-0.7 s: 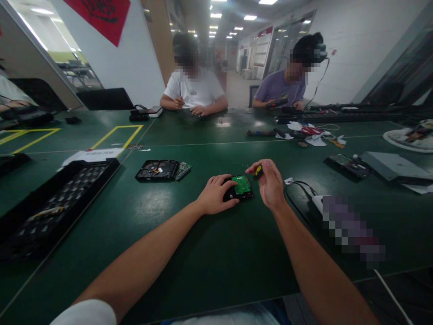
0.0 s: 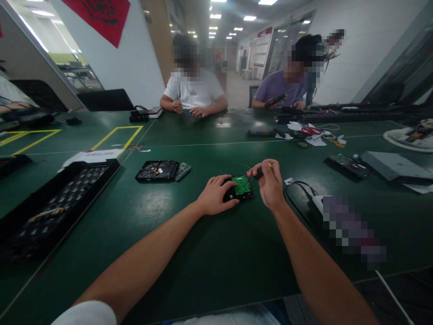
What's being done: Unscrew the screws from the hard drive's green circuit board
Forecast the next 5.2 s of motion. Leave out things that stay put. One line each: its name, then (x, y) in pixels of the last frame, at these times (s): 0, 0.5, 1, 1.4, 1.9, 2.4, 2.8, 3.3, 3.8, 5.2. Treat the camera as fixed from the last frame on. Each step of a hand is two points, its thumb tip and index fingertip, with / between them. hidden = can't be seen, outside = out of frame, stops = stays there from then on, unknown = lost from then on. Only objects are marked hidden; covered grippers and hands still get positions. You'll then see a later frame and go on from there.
black and yellow screwdriver: (259, 173) (256, 171) (258, 170) (259, 171) (260, 172) (257, 173) (255, 173) (257, 171) (251, 168) (255, 172)
right hand: (265, 162)/(263, 164) (263, 162)/(259, 161) (268, 160)/(257, 161) (273, 160)/(260, 163) (271, 160)/(262, 165) (265, 162)/(255, 166) (263, 162)/(258, 163) (268, 159)/(255, 164) (260, 150)/(247, 159) (259, 157)/(256, 163)

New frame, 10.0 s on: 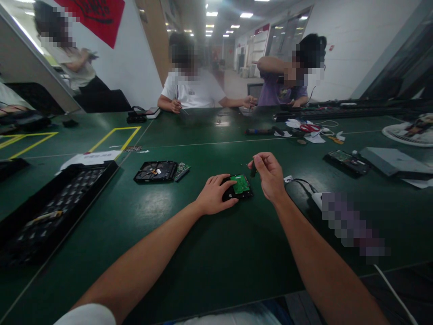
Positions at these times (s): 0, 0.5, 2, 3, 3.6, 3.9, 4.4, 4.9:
right hand: (256, 158)/(255, 159) (262, 156)/(256, 157) (269, 152)/(255, 158) (264, 154)/(258, 160) (273, 152)/(256, 158) (264, 154)/(259, 158) (264, 155)/(258, 159) (270, 154)/(256, 161)

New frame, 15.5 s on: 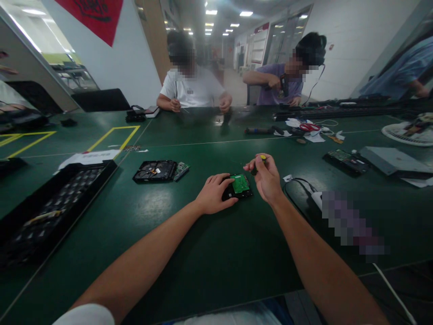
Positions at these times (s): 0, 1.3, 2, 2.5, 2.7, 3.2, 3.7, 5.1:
right hand: (258, 156)/(258, 157) (266, 154)/(253, 159) (261, 156)/(259, 158) (267, 154)/(256, 157) (262, 156)/(259, 158) (264, 155)/(258, 157) (267, 154)/(255, 157) (263, 156)/(257, 157)

